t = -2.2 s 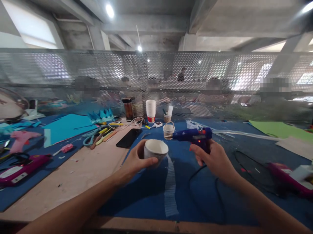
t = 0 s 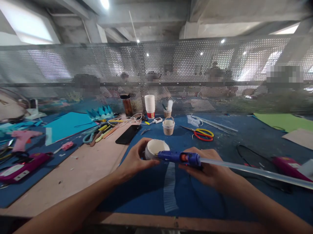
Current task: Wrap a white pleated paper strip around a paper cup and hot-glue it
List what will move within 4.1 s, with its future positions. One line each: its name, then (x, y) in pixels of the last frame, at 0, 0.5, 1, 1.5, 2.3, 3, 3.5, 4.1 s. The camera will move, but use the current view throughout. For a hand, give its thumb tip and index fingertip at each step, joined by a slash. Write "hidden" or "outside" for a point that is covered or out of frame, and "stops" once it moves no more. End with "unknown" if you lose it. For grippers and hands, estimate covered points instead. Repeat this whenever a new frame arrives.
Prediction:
left hand: (162, 162)/(157, 145) (162, 164)/(158, 145) (160, 157)/(154, 142) (159, 158)/(153, 142) stops

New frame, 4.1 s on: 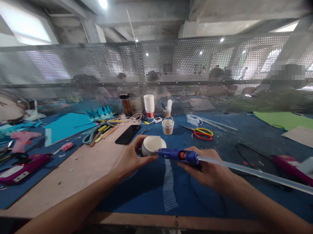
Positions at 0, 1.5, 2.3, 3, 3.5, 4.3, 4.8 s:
white paper cup: (154, 147) (152, 146) (151, 145) (152, 146) (150, 144) stops
blue hot glue gun: (181, 156) (183, 153) (188, 149) (184, 151) (187, 152) stops
white pleated paper strip: (169, 181) (169, 180) (168, 179) (169, 179) (167, 177) (162, 169) (162, 169)
left hand: (158, 157)/(151, 141) (156, 154)/(150, 140) (154, 151)/(149, 139) (155, 153)/(150, 140) (154, 153)/(147, 136) (153, 152)/(145, 133) (153, 152)/(144, 134)
right hand: (180, 163)/(183, 160) (180, 162)/(183, 157) (183, 157)/(186, 152) (181, 158)/(184, 155) (184, 158)/(185, 153) (185, 158)/(184, 152) (182, 159)/(183, 158)

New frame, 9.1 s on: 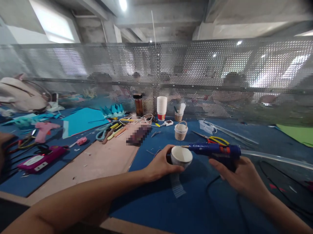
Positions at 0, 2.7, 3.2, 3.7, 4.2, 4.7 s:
blue hot glue gun: (219, 152) (216, 153) (216, 153) (217, 153) (216, 151) (213, 150)

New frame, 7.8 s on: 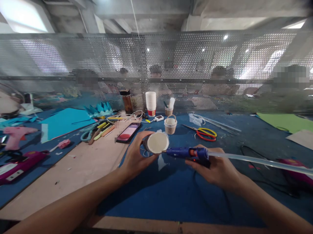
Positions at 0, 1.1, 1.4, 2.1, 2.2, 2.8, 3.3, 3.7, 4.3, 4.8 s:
blue hot glue gun: (191, 154) (189, 154) (189, 154) (192, 152) (193, 152) (186, 157) (183, 160) (182, 163) (184, 165) (185, 163)
right hand: (187, 162)/(191, 160) (187, 162)/(194, 163) (188, 161)/(193, 161) (188, 158)/(191, 154) (187, 158)/(191, 155) (182, 165)/(185, 161) (182, 167)/(184, 164) (183, 169)/(183, 167) (185, 171)/(185, 168) (186, 170)/(186, 168)

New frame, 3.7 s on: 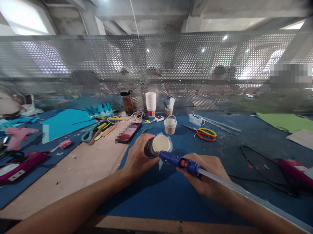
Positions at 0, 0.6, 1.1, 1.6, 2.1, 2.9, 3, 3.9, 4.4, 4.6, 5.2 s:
white paper cup: (158, 146) (159, 146) (159, 146) (157, 146) (160, 148) (163, 150) stops
blue hot glue gun: (182, 163) (183, 164) (185, 163) (186, 159) (190, 157) (187, 158) (187, 158) (188, 156) (187, 158) stops
white pleated paper strip: (160, 164) (161, 164) (159, 164) (158, 164) (158, 167) (167, 138) stops
left hand: (159, 153)/(155, 138) (157, 153)/(156, 138) (158, 153)/(155, 138) (160, 153)/(154, 137) (163, 157)/(158, 138) (165, 160)/(161, 140) stops

